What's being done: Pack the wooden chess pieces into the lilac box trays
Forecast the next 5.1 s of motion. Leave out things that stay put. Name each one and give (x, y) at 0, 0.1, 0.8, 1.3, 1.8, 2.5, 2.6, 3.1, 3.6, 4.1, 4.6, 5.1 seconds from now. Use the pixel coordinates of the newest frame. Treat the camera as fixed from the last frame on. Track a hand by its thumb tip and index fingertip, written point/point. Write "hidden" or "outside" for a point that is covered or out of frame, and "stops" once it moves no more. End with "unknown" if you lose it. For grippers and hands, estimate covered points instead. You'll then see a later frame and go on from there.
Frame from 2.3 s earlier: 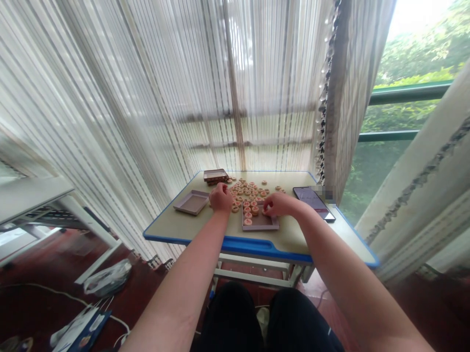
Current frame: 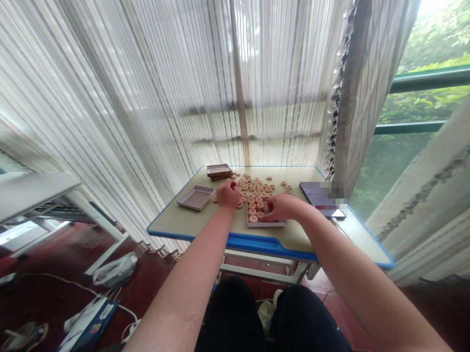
right hand: (262, 221)/(272, 214) (261, 221)/(272, 213) (268, 207)/(267, 207) (264, 207)/(259, 202) (262, 203)/(258, 195) (268, 190)/(268, 190) (268, 190)/(268, 190) (274, 190)/(270, 190) (272, 190)/(271, 190) (271, 190)/(271, 191) (270, 190)/(270, 191) (272, 198)/(266, 198)

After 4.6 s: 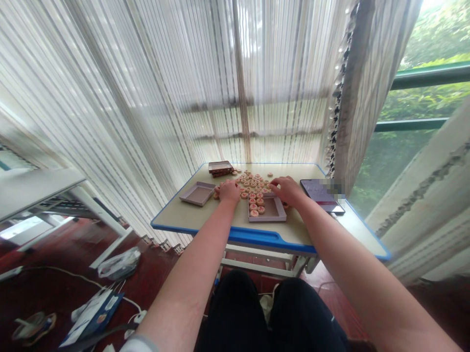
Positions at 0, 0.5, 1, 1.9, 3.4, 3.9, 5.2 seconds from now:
left hand: (238, 186)/(237, 186) (238, 187)/(239, 184) (241, 181)/(246, 177) (260, 185)/(259, 184) (241, 183)/(243, 183) stops
right hand: (270, 186)/(270, 187) (272, 194)/(267, 194) (271, 192)/(267, 192) (263, 191)/(260, 184) (270, 206)/(271, 202) (262, 198)/(261, 195) (269, 201)/(267, 204)

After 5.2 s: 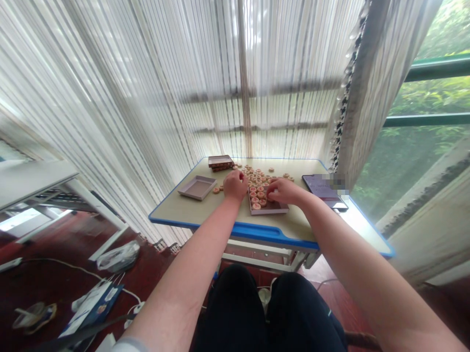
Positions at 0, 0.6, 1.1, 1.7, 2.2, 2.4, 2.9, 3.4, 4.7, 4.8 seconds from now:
left hand: (242, 177)/(243, 179) (242, 177)/(243, 180) (242, 178)/(243, 180) (243, 178)/(243, 180) (242, 177)/(243, 179) (243, 177)/(243, 180) (241, 177)/(242, 179) (228, 173)/(230, 175) (243, 180)/(246, 174) (245, 180)/(246, 180)
right hand: (270, 195)/(268, 199) (270, 197)/(265, 199) (277, 203)/(274, 201) (265, 204)/(263, 199) (264, 204)/(266, 200) (264, 204)/(267, 199) (264, 205)/(268, 201) (264, 206)/(266, 197) (267, 179)/(266, 180) (268, 179)/(267, 179)

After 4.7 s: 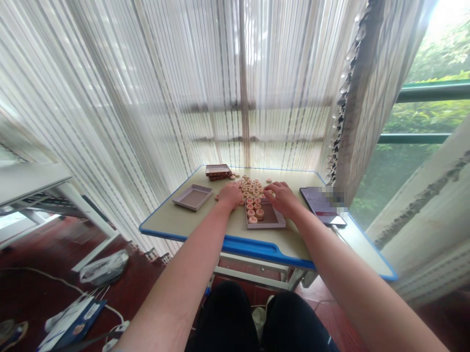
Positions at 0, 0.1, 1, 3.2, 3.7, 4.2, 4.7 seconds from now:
left hand: (240, 190)/(243, 185) (242, 191)/(243, 190) (246, 188)/(244, 187) (250, 187)/(243, 196) stops
right hand: (265, 192)/(263, 192) (265, 191)/(264, 191) (264, 194)/(262, 193) (272, 216)/(271, 215) (274, 220)/(269, 220) (274, 222)/(269, 220) (267, 222)/(268, 219)

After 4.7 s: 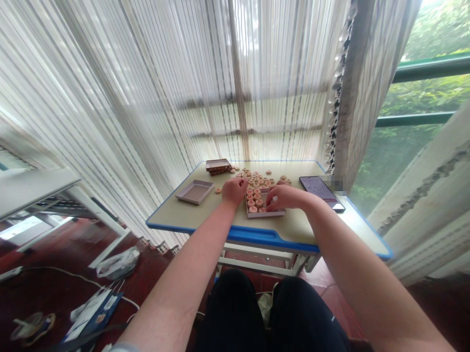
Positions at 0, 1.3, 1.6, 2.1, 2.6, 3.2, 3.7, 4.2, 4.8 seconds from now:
left hand: (247, 178)/(243, 188) (247, 179)/(244, 188) (245, 180)/(244, 188) (239, 178)/(240, 182) (236, 186)/(232, 183) (220, 186)/(221, 184) (223, 186)/(222, 185) (252, 185)/(249, 174) (252, 186)/(253, 176)
right hand: (267, 210)/(268, 207) (255, 207)/(253, 206) (254, 211)/(252, 209) (273, 179)/(275, 176) (266, 183)/(267, 182) (265, 184)/(265, 183) (265, 185)/(265, 185) (263, 186)/(260, 181) (263, 182)/(260, 176)

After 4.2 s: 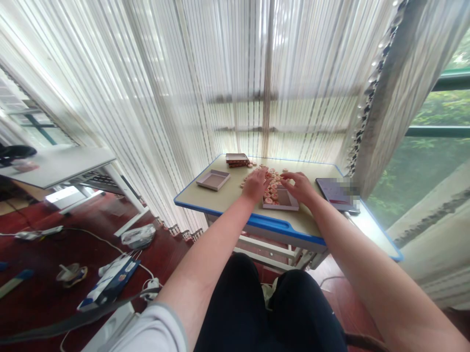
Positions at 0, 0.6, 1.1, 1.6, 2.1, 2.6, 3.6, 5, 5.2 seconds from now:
left hand: (271, 180)/(270, 170) (272, 181)/(273, 171) (262, 178)/(260, 168) (261, 179)/(262, 173) (262, 180)/(263, 175) (262, 180)/(263, 176) (260, 178)/(261, 178) (255, 176)/(256, 176) (255, 177)/(254, 175)
right hand: (281, 182)/(278, 177) (283, 178)/(279, 172) (285, 199)/(285, 196) (280, 207)/(280, 202) (277, 205)/(276, 202) (283, 203)/(279, 203) (275, 196)/(272, 195) (276, 184)/(274, 183) (285, 178)/(283, 177)

